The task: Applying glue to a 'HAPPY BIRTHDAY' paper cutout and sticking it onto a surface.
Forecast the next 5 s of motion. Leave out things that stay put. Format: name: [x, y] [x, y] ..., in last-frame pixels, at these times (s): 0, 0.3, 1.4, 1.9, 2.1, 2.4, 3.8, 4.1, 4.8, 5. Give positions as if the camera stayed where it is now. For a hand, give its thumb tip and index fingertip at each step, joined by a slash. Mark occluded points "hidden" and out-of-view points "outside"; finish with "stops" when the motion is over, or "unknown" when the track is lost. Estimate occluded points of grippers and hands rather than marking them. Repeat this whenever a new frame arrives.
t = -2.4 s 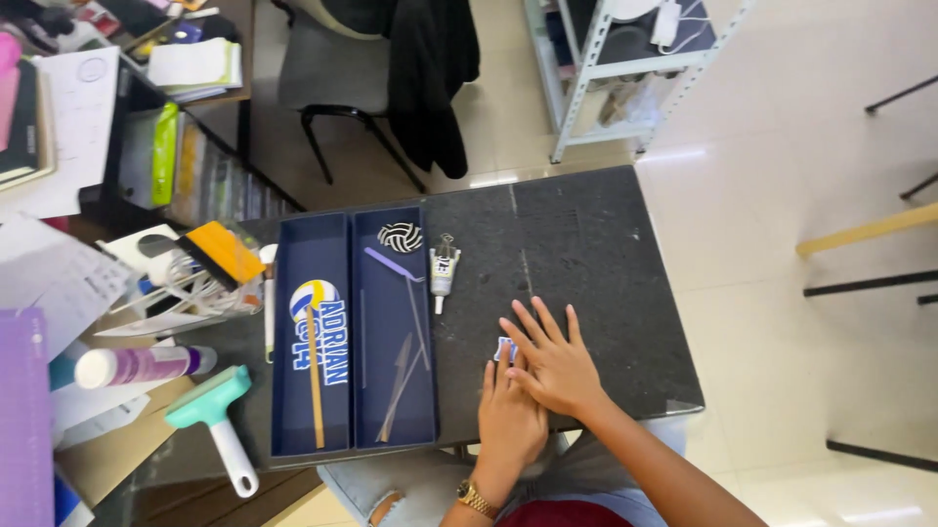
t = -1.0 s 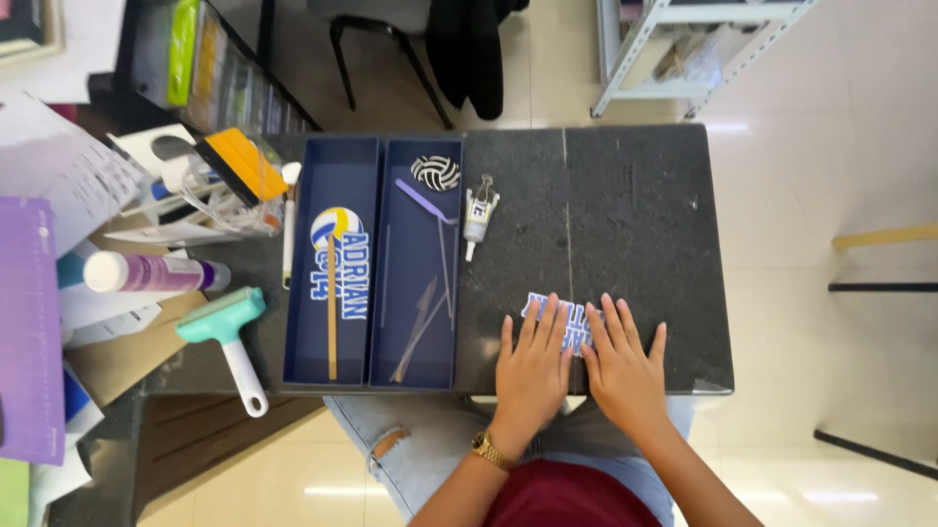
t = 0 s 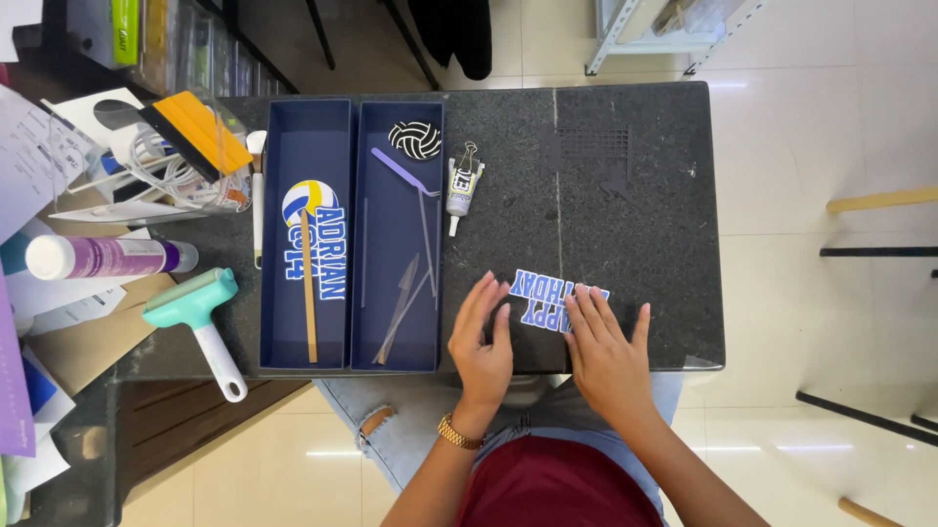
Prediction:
blue and white HAPPY BIRTHDAY paper cutout: [557, 302] [556, 301] [556, 328] [570, 364] [581, 397] [593, 437] [579, 480] [577, 478] [565, 322] [565, 316]
left hand: [508, 307]/[496, 277] [535, 319]/[515, 293] [523, 344]/[520, 297] [532, 401]/[516, 323] [586, 420]/[574, 431] [561, 462]/[548, 478] [571, 498]/[540, 395] [573, 460]/[552, 377] [529, 351]/[490, 280] [572, 376]/[541, 305]
right hand: [567, 334]/[566, 297] [564, 330]/[566, 295] [552, 391]/[552, 325] [598, 358]/[599, 350] [610, 375]/[610, 368] [644, 408]/[652, 438] [595, 455]/[590, 453] [584, 454]/[577, 454] [591, 325]/[605, 307] [599, 331]/[606, 301]

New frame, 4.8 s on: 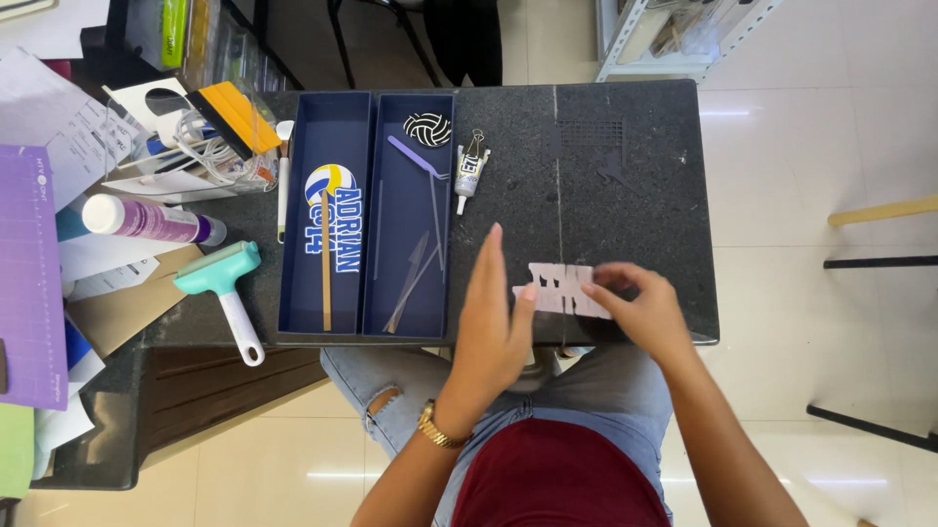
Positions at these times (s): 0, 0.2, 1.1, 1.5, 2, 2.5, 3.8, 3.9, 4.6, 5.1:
blue and white HAPPY BIRTHDAY paper cutout: [564, 290] [564, 285] [581, 282] [581, 283] [582, 285] [581, 285] [580, 289] [578, 282] [710, 224] [551, 146]
left hand: [528, 287]/[494, 230] [571, 339]/[541, 272] [574, 326]/[576, 272] [577, 329]/[579, 273] [587, 347]/[577, 277] [550, 331]/[581, 274] [569, 364]/[566, 275] [579, 363]/[563, 278] [591, 312]/[578, 262] [526, 233]/[500, 201]
right hand: [588, 291]/[601, 276] [597, 302]/[603, 273] [582, 317]/[593, 275] [580, 322]/[585, 287] [570, 336]/[586, 291] [593, 337]/[584, 292] [579, 337]/[598, 284] [588, 317]/[617, 265] [748, 221]/[757, 208] [579, 177]/[594, 158]

